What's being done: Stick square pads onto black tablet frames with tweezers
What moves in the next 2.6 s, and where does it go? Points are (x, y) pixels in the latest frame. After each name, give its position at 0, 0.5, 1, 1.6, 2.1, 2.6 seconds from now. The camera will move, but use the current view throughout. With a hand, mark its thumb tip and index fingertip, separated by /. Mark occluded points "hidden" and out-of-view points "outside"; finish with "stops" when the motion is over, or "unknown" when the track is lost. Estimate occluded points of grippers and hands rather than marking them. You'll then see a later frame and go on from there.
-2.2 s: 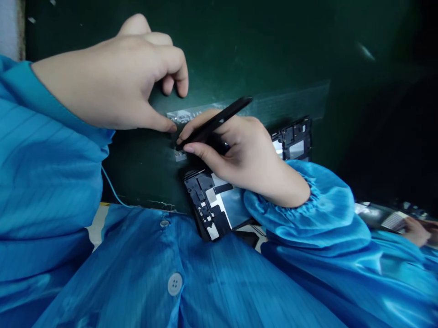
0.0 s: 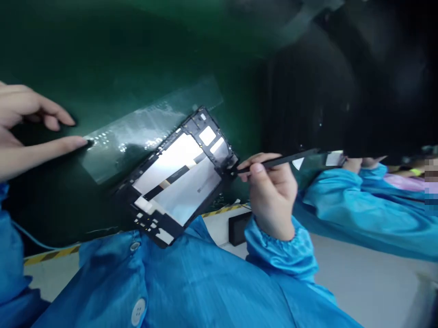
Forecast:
black tweezers: (277, 162) (272, 168) (248, 216) (285, 86) hidden hidden
black tablet frame: (178, 178) (178, 178) (181, 129) (187, 24) outside outside
right hand: (250, 162)/(252, 161) (242, 169)/(246, 167) (232, 212)/(229, 214) outside/(231, 65) unknown

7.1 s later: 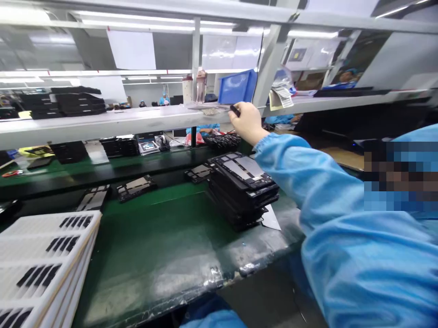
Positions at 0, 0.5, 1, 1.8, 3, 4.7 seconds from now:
black tweezers: (235, 110) (242, 94) hidden hidden hidden hidden
clear sheet of square pads: (218, 110) (213, 86) (156, 272) (142, 248) (143, 248) (139, 247)
black tablet frame: (136, 188) (136, 188) (136, 188) (120, 192) hidden (188, 244)
right hand: (230, 115)/(229, 112) (237, 96)/(234, 100) (188, 265)/(180, 265) (132, 188)/(135, 189) unknown

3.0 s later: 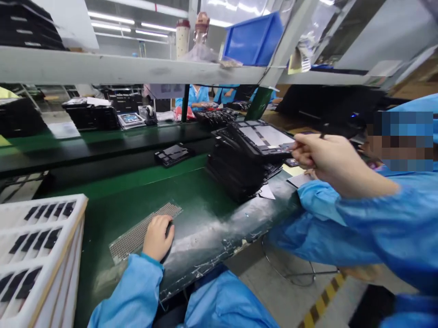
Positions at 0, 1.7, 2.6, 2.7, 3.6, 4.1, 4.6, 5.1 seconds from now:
black tweezers: hidden hidden (240, 219) (242, 208) (184, 209) (195, 206) (199, 237) (184, 223)
clear sheet of square pads: (145, 232) (147, 234) (142, 244) (143, 244) (140, 243) (140, 245) stops
black tablet frame: hidden (206, 224) (211, 252) (209, 257) stops
left hand: (177, 228)/(171, 219) (195, 234)/(181, 220) (172, 241)/(168, 231) (172, 232)/(167, 227) (173, 230)/(172, 231) (175, 235)/(172, 228) (173, 229)/(173, 231) (171, 229)/(174, 234)

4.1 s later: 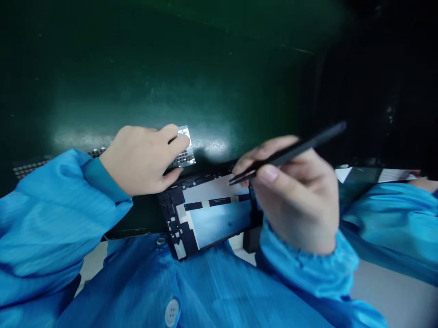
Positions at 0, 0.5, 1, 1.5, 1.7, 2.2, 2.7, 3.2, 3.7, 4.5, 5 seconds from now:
black tweezers: (289, 153) (228, 206) (208, 161) (208, 159) (208, 162) (241, 203) (233, 217) (226, 143) (225, 144) (286, 187) (223, 147)
clear sheet of square pads: (106, 159) (105, 161) (102, 161) (105, 162) (105, 162) (113, 163) (118, 160) (118, 162) (119, 161) (130, 156) (121, 159)
left hand: (177, 163)/(174, 147) (176, 152)/(173, 150) (172, 152)/(174, 155) (170, 149)/(174, 155) (171, 149)/(174, 154) (173, 150)/(169, 154) (175, 148)/(167, 153) (175, 152)/(172, 157) (177, 152)/(172, 156) (178, 153)/(175, 151) (175, 153)/(172, 156)
right hand: (237, 168)/(243, 157) (197, 201)/(201, 194) (187, 176)/(182, 174) (183, 176)/(179, 173) (184, 175)/(179, 176) (214, 198)/(222, 192) (202, 203)/(204, 194) (196, 163)/(195, 155) (198, 166)/(202, 158) (243, 180)/(252, 174) (192, 168)/(196, 158)

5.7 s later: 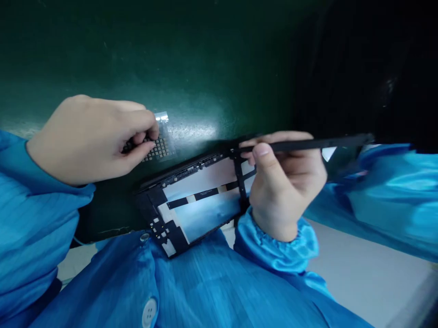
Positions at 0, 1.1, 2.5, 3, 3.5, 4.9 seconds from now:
black tweezers: (305, 144) (292, 152) (289, 155) (248, 112) (196, 100) (308, 219)
clear sheet of square pads: (82, 148) (84, 147) (96, 145) (78, 144) (74, 151) (71, 163)
right hand: (253, 141)/(257, 137) (239, 154)/(245, 144) (244, 153)/(252, 147) (192, 146)/(194, 137) (159, 137)/(166, 126) (271, 210)/(282, 210)

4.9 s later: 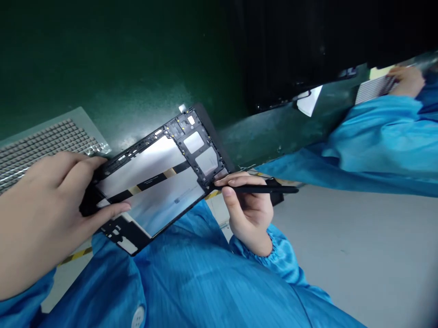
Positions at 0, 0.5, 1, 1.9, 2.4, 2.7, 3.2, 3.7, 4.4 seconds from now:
black tweezers: (257, 189) (229, 218) outside hidden (300, 172) (66, 96) (82, 127) (98, 208) (83, 142)
clear sheet of square pads: (45, 150) (45, 150) (45, 150) (45, 150) (45, 150) outside outside outside outside
black tablet frame: hidden hidden hidden hidden (61, 177) (142, 211) stops
right hand: (224, 188)/(228, 185) (213, 222)/(209, 223) outside unknown

